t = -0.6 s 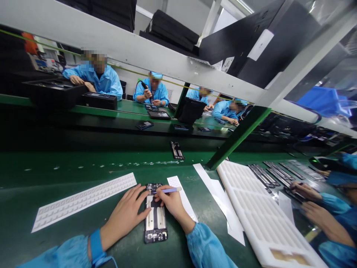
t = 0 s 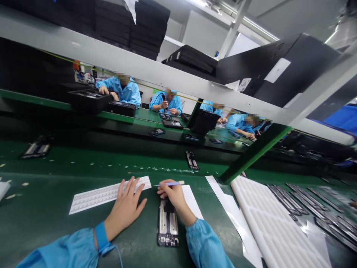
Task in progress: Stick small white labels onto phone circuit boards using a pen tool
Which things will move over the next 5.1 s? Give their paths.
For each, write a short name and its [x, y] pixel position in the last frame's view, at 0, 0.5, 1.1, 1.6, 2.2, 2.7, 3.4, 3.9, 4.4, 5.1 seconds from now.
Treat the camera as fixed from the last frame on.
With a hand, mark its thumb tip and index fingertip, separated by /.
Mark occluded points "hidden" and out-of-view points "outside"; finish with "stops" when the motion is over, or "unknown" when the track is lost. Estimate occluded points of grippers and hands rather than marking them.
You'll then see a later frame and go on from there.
purple pen-like tweezers: [172, 184] [153, 174] [154, 173] [196, 226] [196, 246] stops
left hand: [145, 198]/[144, 185] [134, 191]/[136, 185] [133, 191]/[135, 185] [150, 220]/[155, 210] [158, 250]/[169, 240] stops
right hand: [161, 182]/[161, 184] [140, 176]/[143, 178] [142, 174]/[143, 177] [180, 215]/[178, 215] [180, 237]/[177, 239] stops

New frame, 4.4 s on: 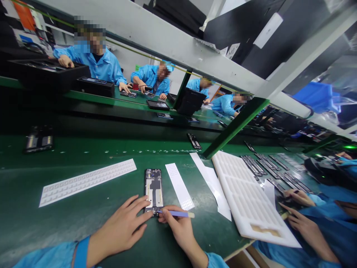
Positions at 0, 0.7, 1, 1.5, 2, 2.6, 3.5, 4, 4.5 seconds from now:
purple pen-like tweezers: [178, 214] [178, 213] [177, 213] [177, 214] [176, 214] [177, 214] [192, 179] [200, 177] [189, 176]
open black phone chassis with circuit board: [153, 191] [153, 191] [153, 191] [153, 191] [153, 191] [153, 191] [149, 142] [162, 136] [162, 136]
open black phone chassis with circuit board: [40, 139] [40, 139] [40, 139] [40, 139] [40, 139] [40, 139] [40, 139] [106, 153] [137, 159]
left hand: [142, 222]/[154, 214] [142, 223]/[154, 212] [142, 222]/[155, 215] [144, 223]/[153, 211] [144, 223]/[154, 211] [143, 222]/[154, 212] [154, 152]/[157, 149] unknown
right hand: [164, 210]/[161, 211] [163, 209]/[161, 211] [163, 209]/[161, 211] [162, 211]/[160, 213] [161, 211]/[159, 214] [163, 210]/[161, 213] [185, 172]/[182, 174] [190, 170]/[187, 171] [180, 172]/[177, 175]

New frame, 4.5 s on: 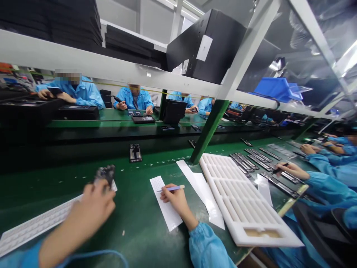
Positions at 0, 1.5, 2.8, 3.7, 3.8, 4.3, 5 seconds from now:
purple pen-like tweezers: [173, 188] [175, 190] [144, 189] [113, 178] [112, 178] [113, 178] [144, 204]
open black phone chassis with circuit board: [103, 182] [129, 216] stops
left hand: [108, 197]/[111, 196] [154, 203]/[156, 191] [128, 211]/[127, 190] [86, 213]/[89, 194] [90, 214]/[94, 195] unknown
right hand: [162, 186]/[163, 190] [163, 187]/[163, 190] [130, 190]/[134, 193] [97, 184]/[102, 186] [98, 184]/[102, 185] [99, 186]/[103, 186] [127, 204]/[131, 205]

